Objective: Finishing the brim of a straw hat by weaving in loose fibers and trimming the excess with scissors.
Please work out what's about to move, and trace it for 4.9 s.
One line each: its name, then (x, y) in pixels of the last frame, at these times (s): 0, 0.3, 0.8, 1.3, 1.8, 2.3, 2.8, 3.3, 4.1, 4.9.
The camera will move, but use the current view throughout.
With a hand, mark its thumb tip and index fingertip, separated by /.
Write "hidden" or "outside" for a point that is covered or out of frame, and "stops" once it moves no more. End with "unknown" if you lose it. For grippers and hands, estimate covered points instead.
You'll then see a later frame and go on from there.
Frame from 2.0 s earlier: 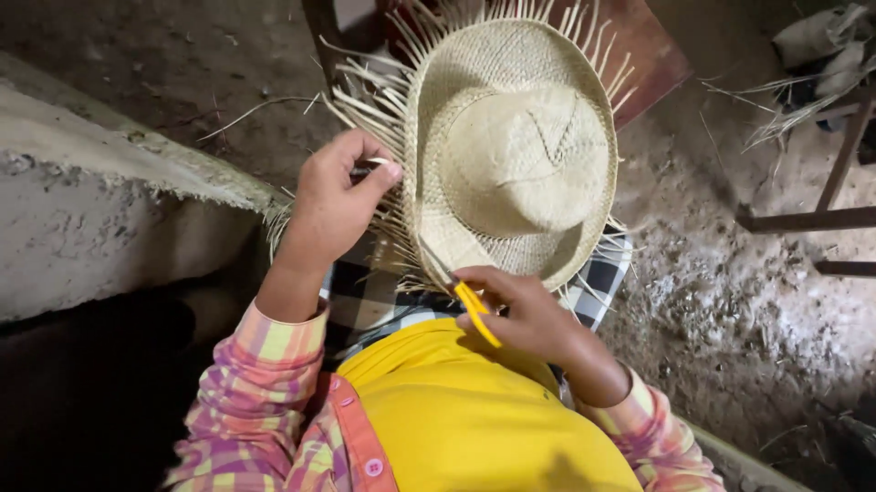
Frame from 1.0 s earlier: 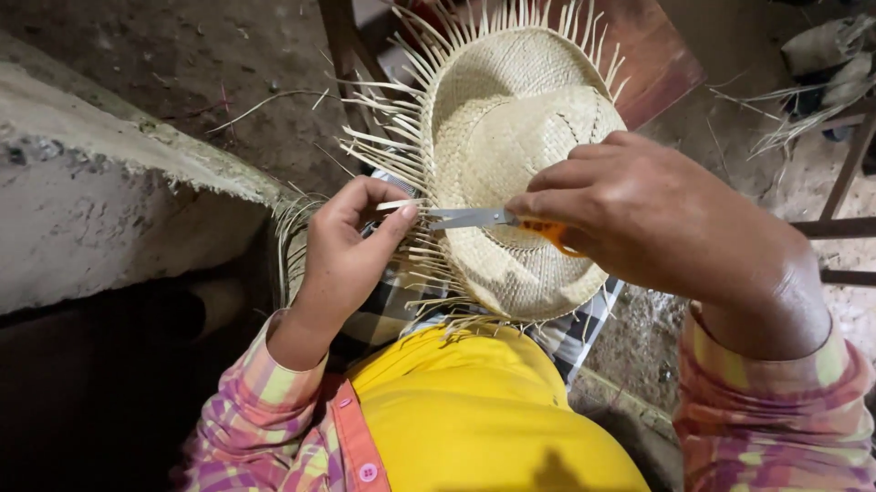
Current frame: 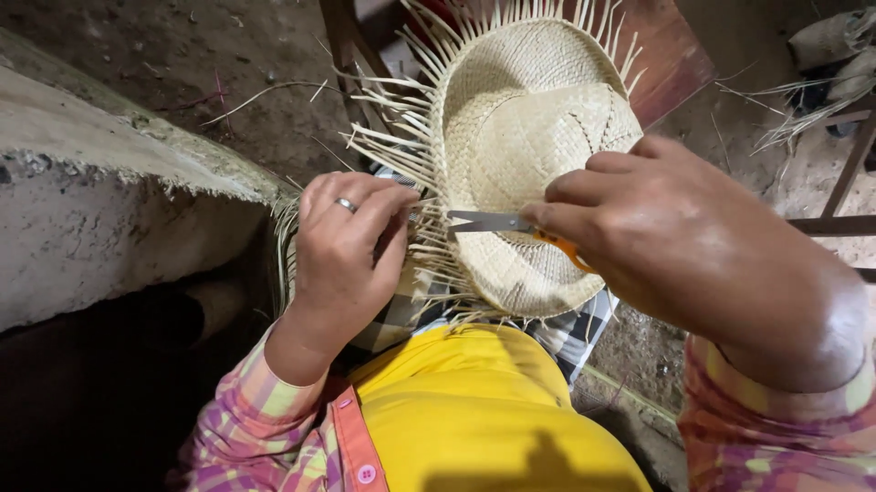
woven straw hat: (534, 164) (541, 161) (540, 161) (548, 170) (551, 170) (552, 175) (554, 175) (556, 166) (611, 169) (652, 201)
yellow-handled scissors: (528, 225) (535, 229) (488, 302) (481, 313) (471, 303) (472, 311) (481, 312) (479, 298) (543, 320) (559, 336)
left hand: (406, 209)/(412, 200) (435, 208)/(429, 194) (434, 210)/(432, 215) (443, 218)/(444, 223) (432, 222)/(433, 225) (435, 231)/(440, 236) (437, 231)/(443, 237) (429, 211)/(447, 206) (503, 242)/(489, 244) (535, 258)/(529, 260)
right hand: (555, 240)/(546, 231) (574, 262)/(531, 217) (501, 343)/(469, 291) (499, 354)/(458, 307) (481, 337)/(455, 297) (492, 351)/(450, 305) (502, 355)/(456, 309) (490, 330)/(455, 293) (531, 357)/(555, 312) (576, 376)/(542, 324)

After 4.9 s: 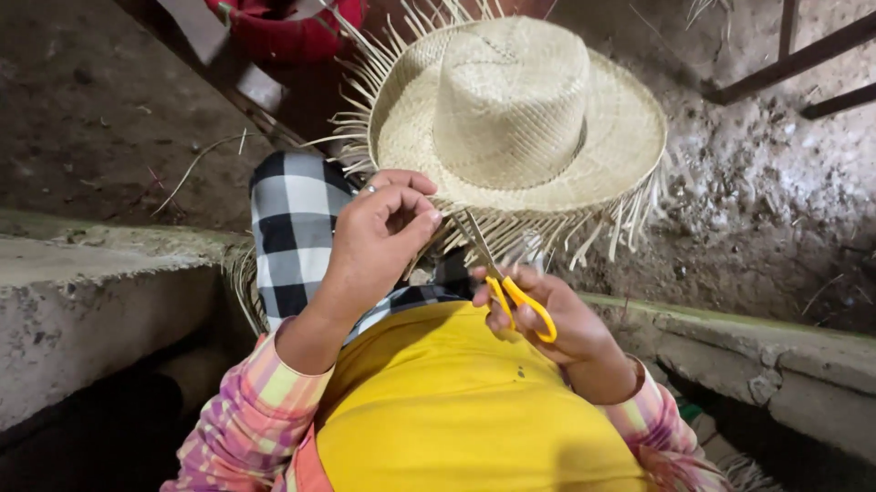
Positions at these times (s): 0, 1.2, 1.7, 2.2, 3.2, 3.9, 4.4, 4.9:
woven straw hat: (516, 118) (520, 110) (521, 101) (535, 92) (546, 100) (542, 100) (535, 99) (532, 103)
yellow-handled scissors: (498, 280) (482, 254) (472, 248) (472, 257) (501, 253) (503, 254) (504, 253) (613, 226)
left hand: (436, 216)/(430, 220) (435, 224)/(432, 231) (441, 217)/(437, 221) (454, 216)/(452, 218) (479, 235)/(478, 238) (485, 238)/(485, 242) (482, 239)/(484, 240) (474, 203)/(467, 214)
right hand: (521, 311)/(484, 275) (503, 284)/(481, 250) (492, 274)/(471, 263) (492, 289)/(460, 258) (523, 276)/(495, 259) (519, 276)/(501, 259) (519, 277)/(500, 257) (594, 239)/(607, 222)

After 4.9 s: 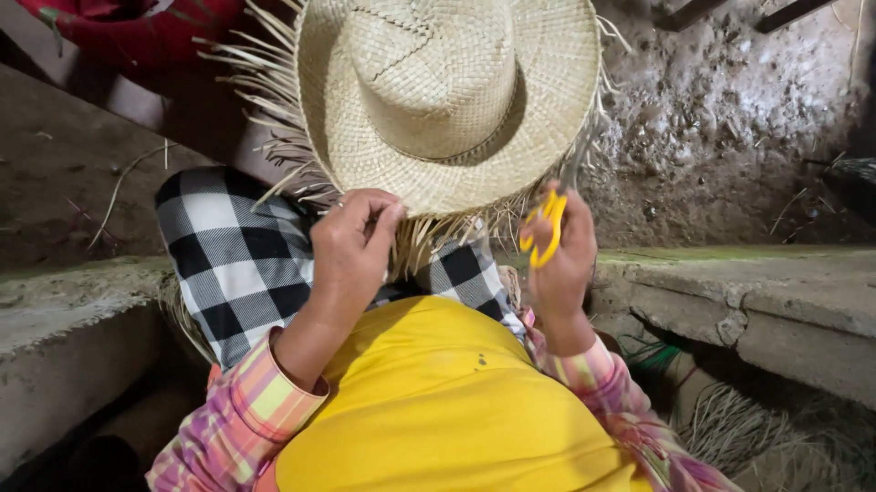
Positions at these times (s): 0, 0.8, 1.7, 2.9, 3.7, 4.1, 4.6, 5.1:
woven straw hat: (443, 82) (363, 61) (365, 45) (373, 57) (395, 60) (405, 63) (409, 75) (406, 76)
yellow-handled scissors: (556, 202) (516, 163) (461, 248) (466, 251) (450, 241) stops
left hand: (401, 203)/(396, 216) (379, 201)/(385, 198) (407, 187)/(398, 195) (392, 195)/(388, 201) (408, 216)/(401, 218) (413, 220)/(411, 227) (424, 235)/(417, 237) (421, 234)/(417, 233)
right hand: (537, 220)/(551, 197) (504, 180)/(512, 147) (469, 270)/(449, 241) (470, 276)/(452, 249) (482, 262)/(448, 244) (483, 275)/(440, 245) (478, 269)/(460, 260) (474, 267)/(458, 250)

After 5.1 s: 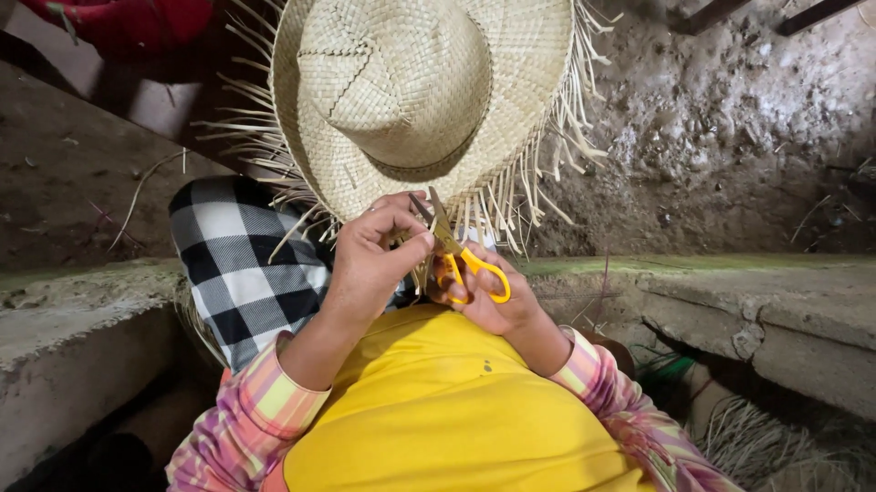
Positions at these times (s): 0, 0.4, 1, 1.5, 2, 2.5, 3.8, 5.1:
woven straw hat: (413, 82) (402, 78) (400, 83) (399, 80) (408, 82) (411, 84) (388, 73) (364, 72)
yellow-handled scissors: (456, 251) (486, 271) (476, 273) (472, 261) (458, 251) (457, 254) (536, 251) (457, 252)
left hand: (427, 239)/(423, 238) (393, 191)/(391, 196) (426, 214)/(426, 218) (432, 224)/(426, 230) (434, 232)/(429, 233) (434, 239)/(430, 242) (397, 203)/(400, 215) (359, 213)/(357, 229)
right hand: (480, 273)/(464, 256) (501, 302)/(480, 260) (498, 295)/(476, 266) (501, 284)/(468, 259) (485, 276)/(457, 254) (485, 279)/(459, 251) (532, 290)/(521, 232) (484, 281)/(443, 251)

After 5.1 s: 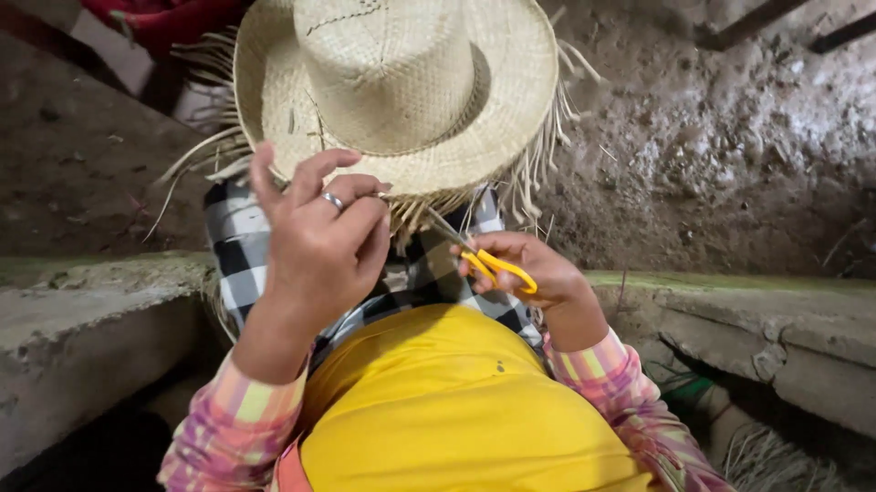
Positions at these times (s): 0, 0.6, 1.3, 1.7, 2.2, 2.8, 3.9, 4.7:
woven straw hat: (394, 77) (382, 98) (408, 89) (414, 74) (430, 54) (446, 54) (439, 55) (423, 60)
yellow-handled scissors: (474, 253) (494, 281) (456, 249) (455, 253) (453, 245) (452, 216) (443, 217) (461, 284)
left hand: (382, 208)/(380, 224) (352, 228)/(348, 237) (385, 230)/(386, 233) (391, 213)/(390, 221) (395, 209)/(399, 213) (402, 226)/(400, 227) (389, 222)/(387, 225) (342, 170)/(340, 169)
right hand: (499, 281)/(460, 252) (536, 333)/(469, 280) (465, 285)/(438, 237) (469, 288)/(435, 244) (473, 289)/(436, 240) (483, 246)/(462, 212) (462, 241)/(444, 215) (505, 329)/(447, 291)

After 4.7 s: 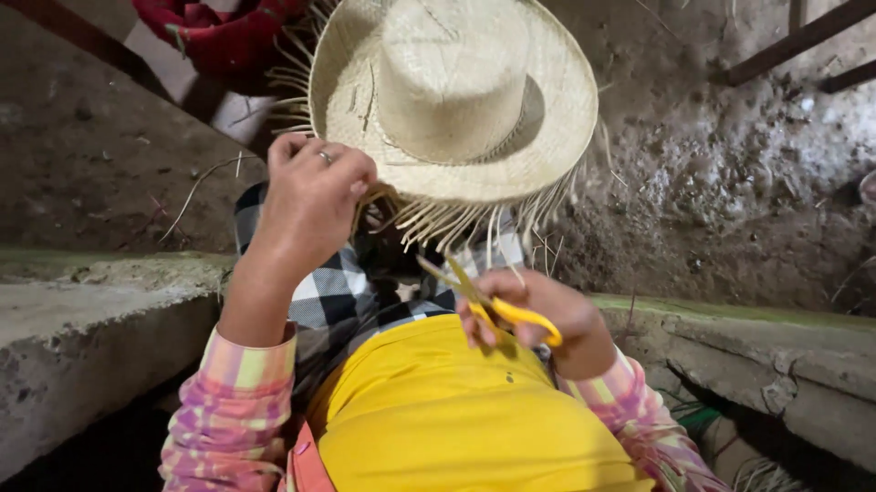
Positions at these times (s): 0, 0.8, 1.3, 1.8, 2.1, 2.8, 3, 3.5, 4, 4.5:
woven straw hat: (453, 85) (453, 100) (455, 103) (462, 105) (467, 107) (471, 111) (473, 114) (469, 118) (474, 116) (486, 118)
yellow-handled scissors: (479, 301) (465, 263) (459, 258) (448, 254) (451, 259) (446, 255) (447, 254) (483, 289) (487, 285) (473, 267)
left hand: (368, 184)/(367, 183) (401, 209)/(400, 218) (408, 219)/(406, 227) (401, 222)/(400, 230) (397, 225)/(396, 234) (404, 225)/(403, 236) (401, 218)/(403, 221) (422, 228)/(410, 235) (427, 232)/(422, 240) (422, 232)/(420, 247)
right hand: (522, 347)/(464, 307) (481, 291)/(455, 266) (476, 283)/(448, 256) (466, 280)/(438, 252) (469, 285)/(439, 255) (456, 279)/(431, 247) (454, 277)/(433, 247) (499, 317)/(476, 281) (503, 311)/(485, 278) (490, 295)/(464, 264)

